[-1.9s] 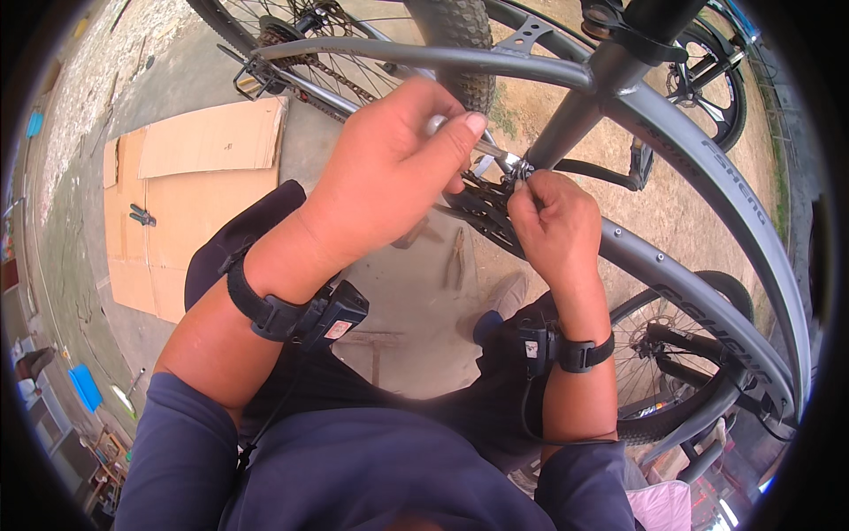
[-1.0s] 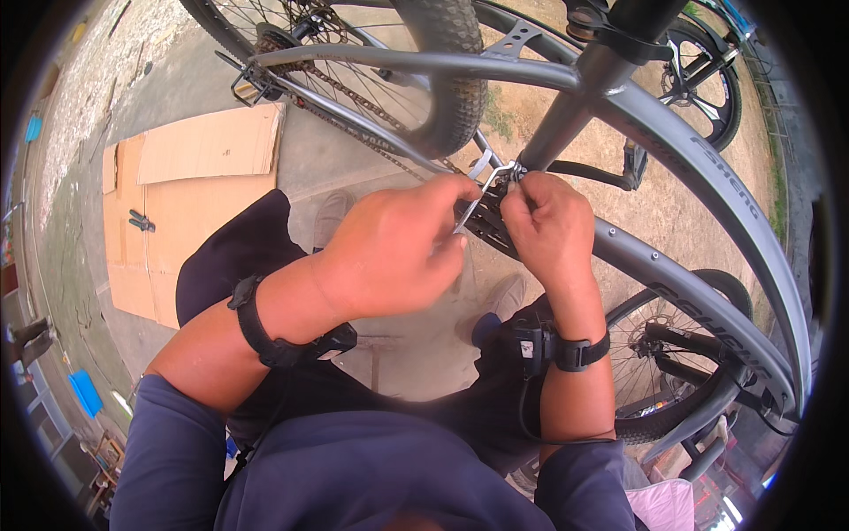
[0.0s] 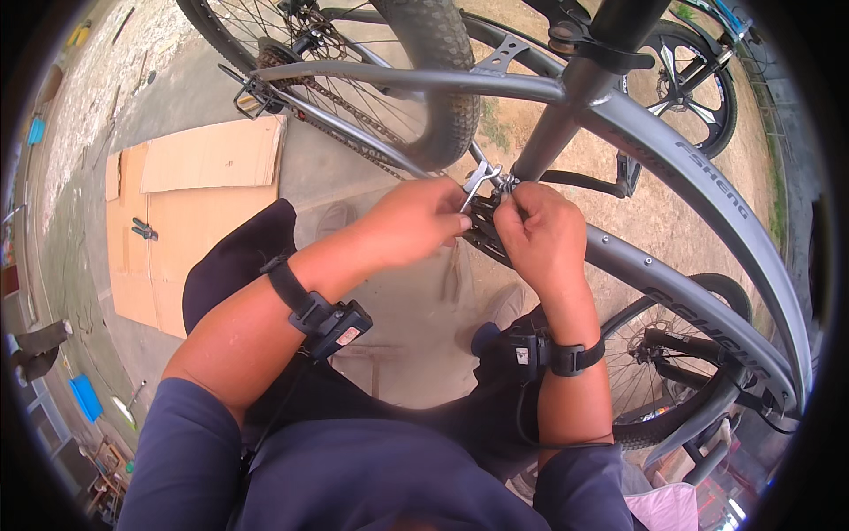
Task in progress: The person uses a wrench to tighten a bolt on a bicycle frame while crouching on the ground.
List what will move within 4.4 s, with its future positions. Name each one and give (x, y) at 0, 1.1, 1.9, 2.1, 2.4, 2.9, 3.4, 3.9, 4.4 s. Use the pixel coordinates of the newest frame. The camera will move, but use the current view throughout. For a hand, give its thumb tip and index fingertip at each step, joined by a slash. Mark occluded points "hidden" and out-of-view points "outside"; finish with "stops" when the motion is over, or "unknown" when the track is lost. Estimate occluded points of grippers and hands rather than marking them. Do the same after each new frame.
silver offset ring wrench: (464, 207) (449, 216) (463, 217) (459, 221) (456, 220) (456, 220) (465, 216) (461, 226) (465, 226)
left hand: (470, 221)/(463, 218) (480, 183)/(481, 190) (477, 219)/(474, 216) (484, 207)/(479, 211) (478, 200)/(472, 207) (488, 185)/(487, 194) (493, 182)/(503, 186) (487, 192)/(493, 193) (487, 204)/(494, 198)

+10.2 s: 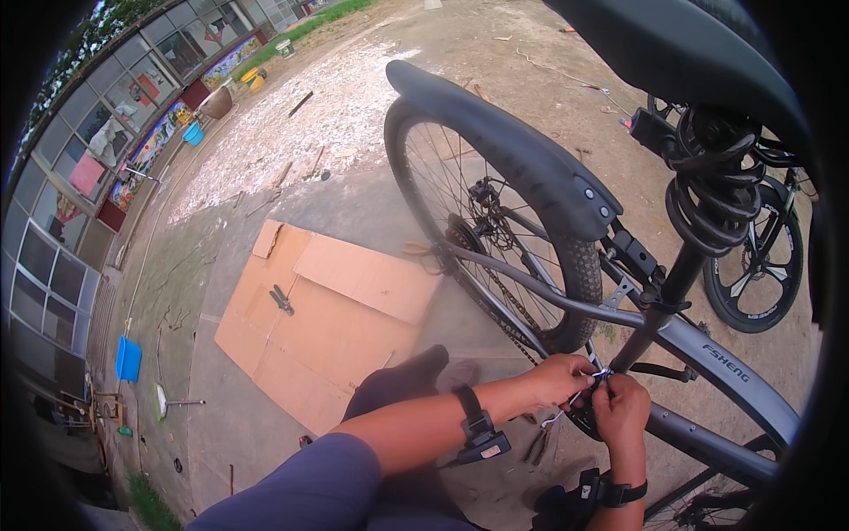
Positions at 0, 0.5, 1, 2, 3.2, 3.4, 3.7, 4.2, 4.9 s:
silver offset ring wrench: (573, 398) (573, 398) (573, 398) (573, 398) (554, 389) (483, 352) (159, 350) (89, 390) (328, 396)
left hand: (592, 381)/(598, 379) (592, 380)/(598, 379) (592, 380)/(597, 378) (593, 380)/(597, 377) (574, 366)/(573, 372) (501, 312)/(503, 324) (143, 330)/(153, 330) (72, 374)/(78, 376) (330, 374)/(336, 378)
right hand: (602, 388)/(608, 397) (602, 388)/(608, 397) (603, 388)/(608, 397) (602, 388)/(607, 397) (603, 381)/(611, 390) (614, 371)/(624, 380) (622, 351)/(630, 359) (619, 340)/(623, 345) (621, 343)/(624, 349)

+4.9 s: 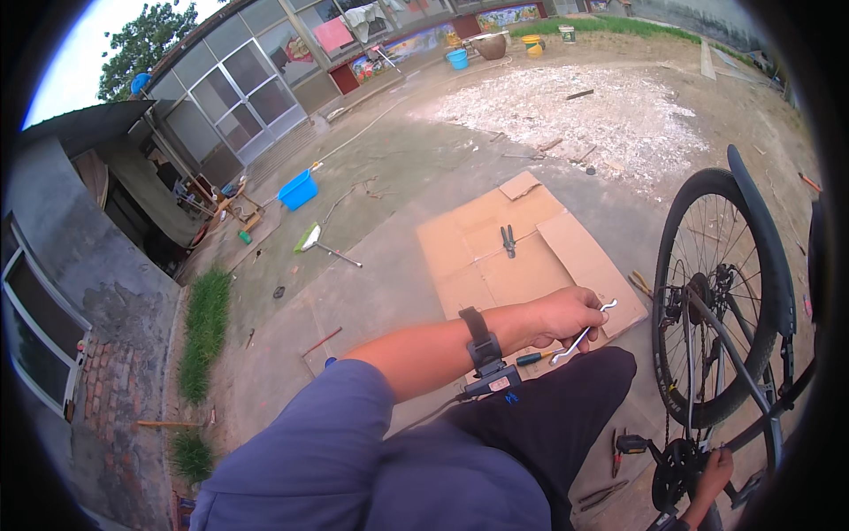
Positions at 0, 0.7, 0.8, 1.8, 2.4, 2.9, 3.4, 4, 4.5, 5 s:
silver offset ring wrench: (584, 332) (616, 383) (615, 385) (609, 387) (613, 387) stops
left hand: (604, 317)/(600, 324) (637, 367)/(634, 374) (637, 369)/(634, 375) (635, 370)/(629, 377) (638, 372)/(630, 380) stops

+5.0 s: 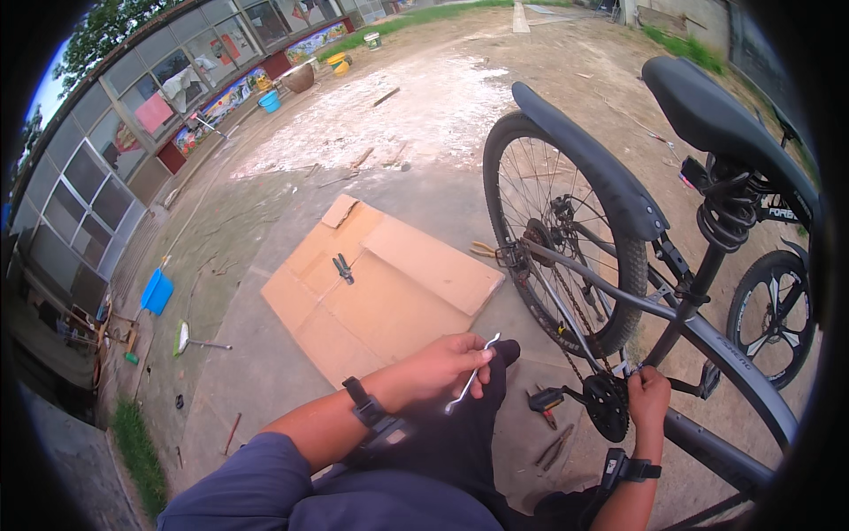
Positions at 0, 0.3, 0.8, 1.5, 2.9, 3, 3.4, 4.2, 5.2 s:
silver offset ring wrench: (474, 374) (315, 290) (109, 288) (406, 349) (478, 375) (479, 375) (478, 375) (478, 375) (454, 368)
left hand: (490, 350)/(493, 361) (311, 268)/(318, 273) (96, 273)/(103, 275) (415, 322)/(421, 328) (498, 351)/(499, 359) (498, 350)/(499, 360) (498, 351)/(498, 359) (496, 352)/(497, 359) (469, 344)/(473, 350)
right hand: (637, 377)/(642, 386) (650, 373)/(655, 384) (652, 366)/(655, 375) (646, 370)/(651, 381) (644, 372)/(649, 384) (644, 372)/(650, 384) (644, 372)/(650, 384) (643, 373)/(648, 385) (629, 364)/(625, 378)

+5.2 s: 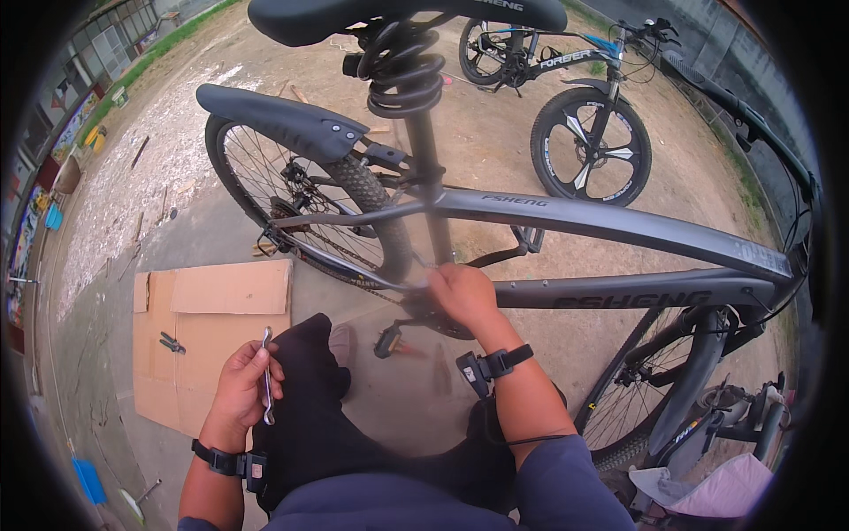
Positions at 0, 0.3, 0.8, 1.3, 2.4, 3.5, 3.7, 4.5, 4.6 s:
silver offset ring wrench: (267, 376) (288, 352) (404, 311) (409, 310) (408, 299) (416, 300) (415, 299) (408, 302) (408, 304)
left hand: (263, 347)/(273, 349) (292, 319)/(301, 311) (418, 279)/(421, 274) (428, 279)/(437, 279) (429, 271)/(435, 288) (426, 291)/(432, 283) (426, 289)/(429, 282) (430, 278)/(439, 281) (433, 278)/(440, 277)
right hand: (434, 272)/(443, 285) (446, 275)/(454, 282) (445, 287)/(450, 290) (437, 294)/(442, 301) stops

